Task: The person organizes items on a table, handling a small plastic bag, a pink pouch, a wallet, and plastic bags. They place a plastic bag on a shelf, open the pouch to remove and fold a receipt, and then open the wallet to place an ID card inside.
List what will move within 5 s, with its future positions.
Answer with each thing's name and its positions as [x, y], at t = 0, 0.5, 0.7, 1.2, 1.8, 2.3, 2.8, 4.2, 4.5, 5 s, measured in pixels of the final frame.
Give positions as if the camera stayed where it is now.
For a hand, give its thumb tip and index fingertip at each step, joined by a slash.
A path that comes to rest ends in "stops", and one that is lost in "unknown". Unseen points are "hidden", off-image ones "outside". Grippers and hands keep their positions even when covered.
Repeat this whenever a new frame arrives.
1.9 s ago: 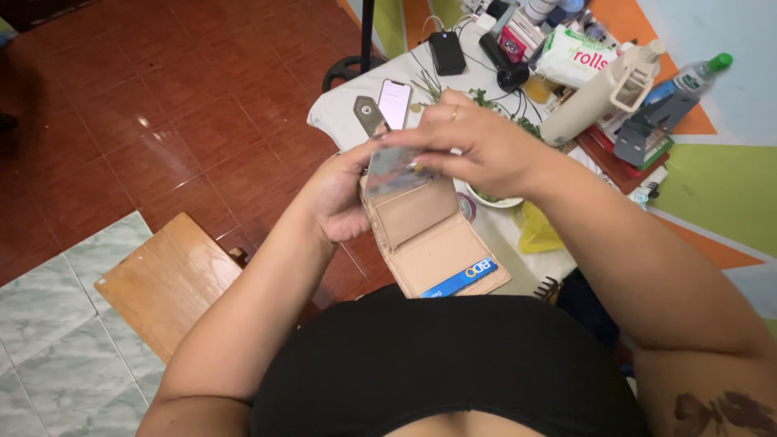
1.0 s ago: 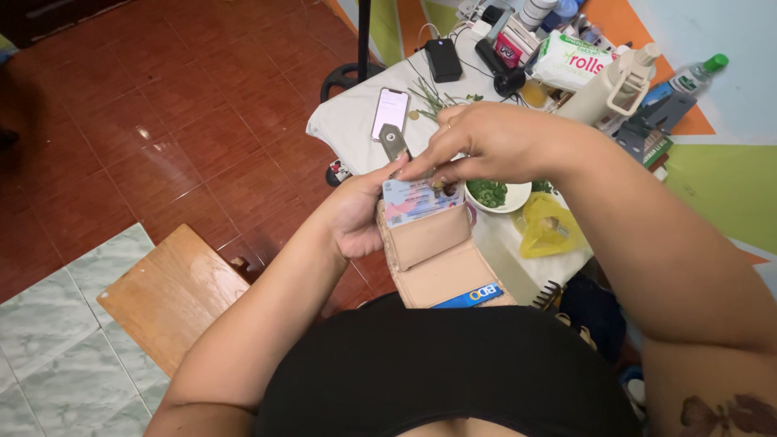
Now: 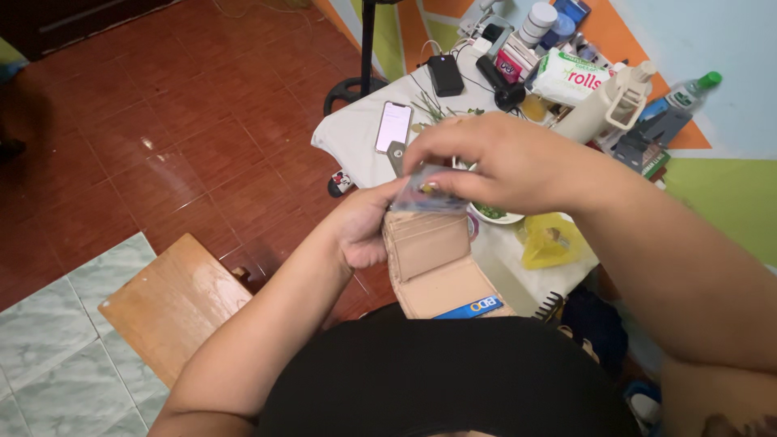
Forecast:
olive wallet with tan lining: [437, 265] [433, 253] [432, 249] [437, 259] [438, 261] [442, 260] [435, 243] [469, 206] [467, 200] [468, 194]
ID card: [427, 192] [434, 165] [431, 163] [422, 197] [425, 208] [426, 214] [416, 196] hidden hidden hidden
left hand: [413, 172]/[442, 182] [391, 155]/[432, 170] [387, 151]/[430, 166] [401, 161]/[429, 175] [403, 162]/[430, 181] [402, 160]/[425, 179] [387, 145]/[413, 162] [457, 211]/[456, 163] [445, 198]/[449, 173] [444, 188]/[453, 166]
right hand: [434, 187]/[407, 170] [468, 155]/[449, 118] [464, 162]/[461, 125] [453, 189]/[445, 150] [453, 182]/[451, 179] [444, 231]/[422, 207] [475, 207]/[457, 171] [490, 197]/[484, 170] [480, 194]/[473, 173] [478, 192]/[471, 173]

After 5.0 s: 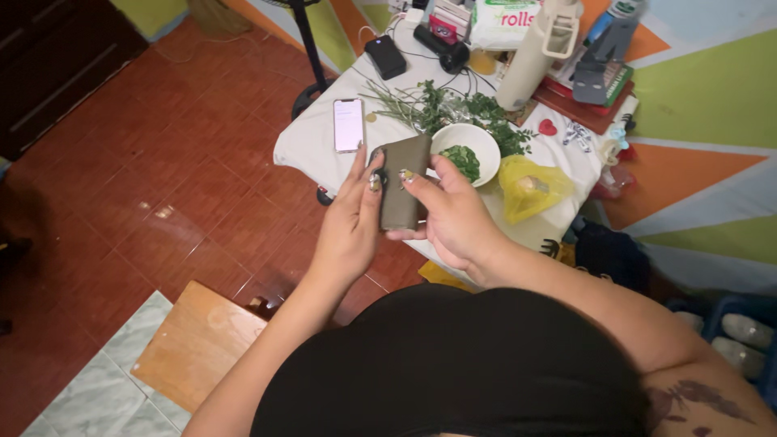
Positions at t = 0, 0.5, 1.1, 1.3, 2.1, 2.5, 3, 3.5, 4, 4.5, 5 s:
olive wallet with tan lining: [403, 182] [404, 192] [395, 194] [401, 200] [531, 188] [579, 175] [548, 203] stops
small pale yellow plastic bag: [532, 188] [532, 188] [532, 188] [532, 188] [532, 188] [532, 188] [544, 205] [596, 218] [594, 202] [639, 185] [627, 152]
left hand: [376, 184]/[383, 158] [383, 193]/[385, 161] [379, 188]/[374, 158] [391, 195]/[369, 147] [526, 171]/[500, 146] [537, 192]/[522, 184] [526, 230]/[505, 234] [554, 232]/[560, 177] [537, 218]/[541, 189] [608, 193]/[624, 133] [585, 201]/[594, 142]
right hand: [413, 177]/[407, 158] [415, 183]/[411, 166] [413, 188]/[407, 171] [413, 194]/[412, 170] [570, 187]/[553, 172] [600, 174]/[598, 166] [558, 203]/[556, 183] [607, 236]/[599, 231] [592, 229]/[595, 183] [612, 229]/[595, 224] [627, 149]/[598, 166]

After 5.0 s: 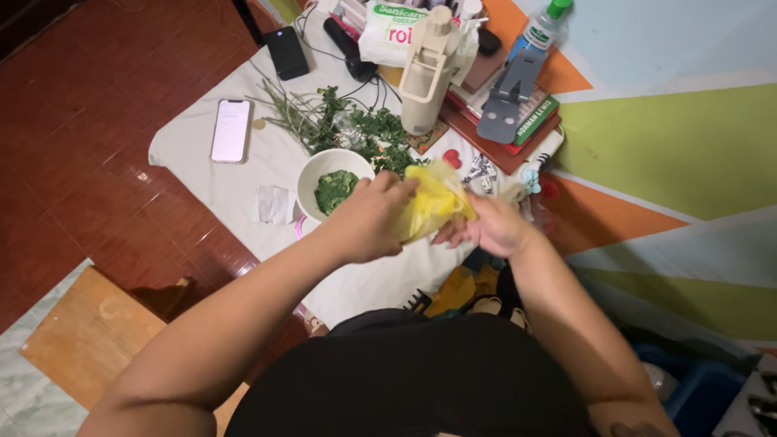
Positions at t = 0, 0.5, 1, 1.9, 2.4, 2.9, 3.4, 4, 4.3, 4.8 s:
small pale yellow plastic bag: [435, 203] [424, 191] [425, 196] [467, 73] [477, 58] [472, 74] [472, 74] hidden hidden hidden
white bowl of green leaves: [334, 185] [334, 185] [334, 185] [334, 185] [334, 185] [334, 185] [300, 181] [314, 211] [343, 259] [368, 257]
white paper receipt: [274, 204] [274, 204] [274, 204] [274, 204] [274, 204] [274, 204] [252, 198] [251, 180] [249, 180] [274, 182]
left hand: [394, 252]/[413, 183] [396, 247]/[418, 192] [396, 245]/[417, 177] [344, 236]/[336, 176] [337, 245]/[319, 193] [289, 230]/[258, 201] [254, 210]/[240, 208] [258, 189]/[252, 185] [261, 180]/[250, 159] [257, 196]/[230, 169]
right hand: [463, 189]/[435, 204] [456, 190]/[443, 194] [447, 193]/[437, 188] [464, 96]/[461, 94] [478, 73]/[478, 73] [460, 132]/[467, 135] [336, 198]/[345, 204] [359, 237]/[356, 240] [383, 288]/[379, 289] [457, 314]/[463, 303]

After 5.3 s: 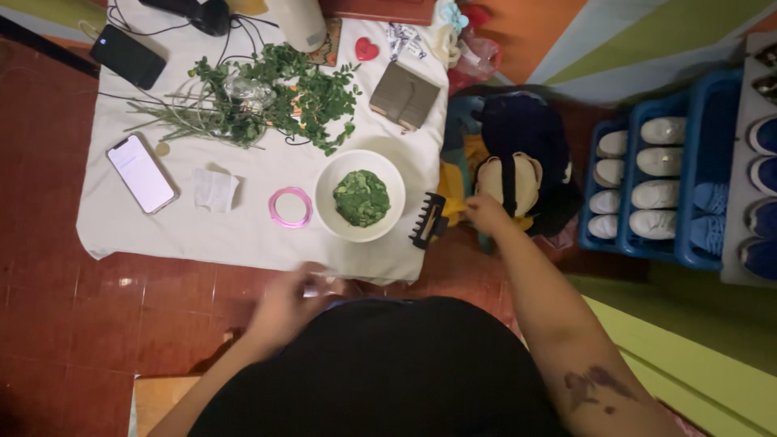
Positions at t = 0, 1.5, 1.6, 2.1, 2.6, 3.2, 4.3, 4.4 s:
black claw hair clip: [429, 221] [476, 209] [458, 197] [505, 191] [488, 206] [454, 128] [421, 161] [421, 161]
large golden yellow plastic bag: [453, 194] [487, 246] [496, 235] [513, 230] [499, 237] [455, 254] [293, 399] [281, 415]
left hand: [327, 291]/[326, 272] [474, 237]/[472, 214] [460, 218]/[465, 205] [478, 209]/[481, 188] [470, 232]/[476, 228] [415, 281]/[419, 281] outside outside
right hand: [461, 210]/[462, 208] [501, 215]/[486, 193] [515, 211]/[493, 180] [528, 205]/[496, 170] [510, 208]/[482, 177] [472, 121]/[479, 117] [438, 130]/[439, 145] [459, 116]/[465, 130]

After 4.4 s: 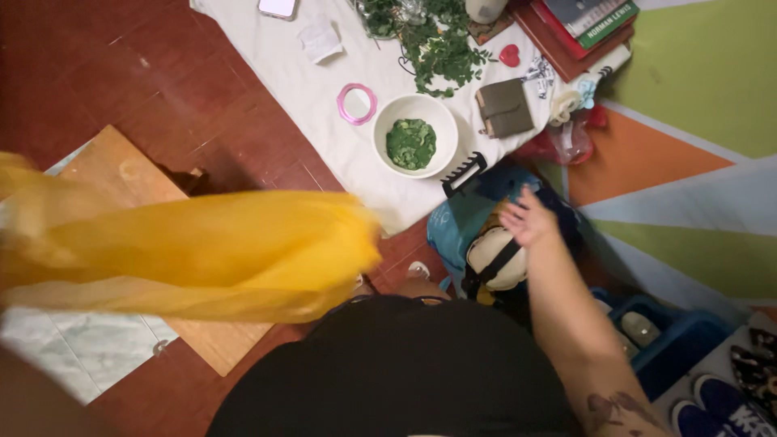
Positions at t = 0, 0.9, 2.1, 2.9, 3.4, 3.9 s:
large golden yellow plastic bag: [212, 255] [408, 279] [507, 187] [549, 165] [554, 168] [551, 184]
red plastic bag: [563, 141] [586, 163] [605, 158] [618, 155] [610, 141] [602, 186]
light blue flower hair clip: [586, 91] [586, 91] [625, 98] [626, 104] [657, 141] [656, 133]
left hand: [114, 237]/[115, 236] [489, 280]/[484, 275] [593, 153]/[585, 148] [608, 150]/[602, 134] [614, 167]/[610, 156] [595, 205]/[589, 184]
right hand: [524, 182]/[516, 196] [593, 175]/[612, 171] [629, 114]/[614, 126] [630, 114]/[615, 129] [665, 153]/[653, 163] [664, 142]/[656, 153]

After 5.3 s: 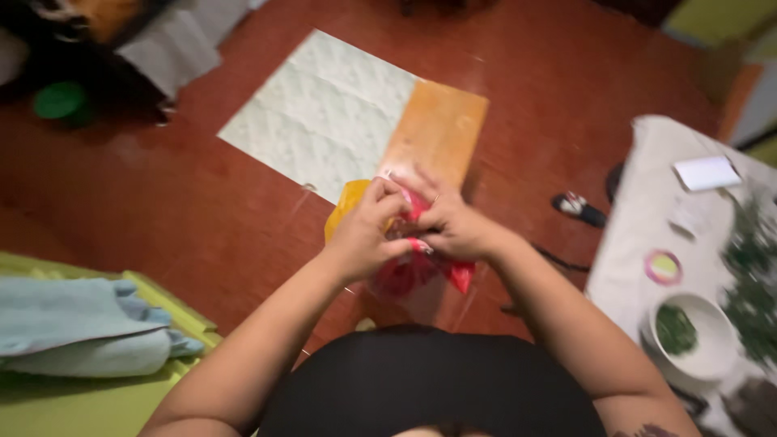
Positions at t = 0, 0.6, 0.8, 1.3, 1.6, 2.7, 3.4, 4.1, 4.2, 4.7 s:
large golden yellow plastic bag: [346, 206] [297, 105] [307, 67] [307, 130] [308, 170] [336, 232] [306, 207] [310, 189] stops
red plastic bag: [419, 249] [372, 121] [381, 108] [393, 159] [372, 127] [374, 176] [369, 164] [366, 160] [368, 161] [376, 157]
left hand: [418, 244]/[407, 216] [389, 147]/[367, 130] [398, 136]/[367, 100] [399, 147]/[378, 132] [387, 124]/[373, 127] [359, 167]/[365, 180] [371, 176]/[379, 180] [372, 169]/[381, 173] [371, 174]/[383, 178] [381, 166]/[390, 175]
right hand: [410, 244]/[395, 228] [365, 144]/[362, 117] [377, 123]/[369, 119] [382, 153]/[367, 143] [372, 138]/[359, 110] [382, 166]/[369, 160] [384, 170]/[381, 157] [379, 169]/[379, 156] [378, 170]/[379, 157] [401, 170]/[399, 155]

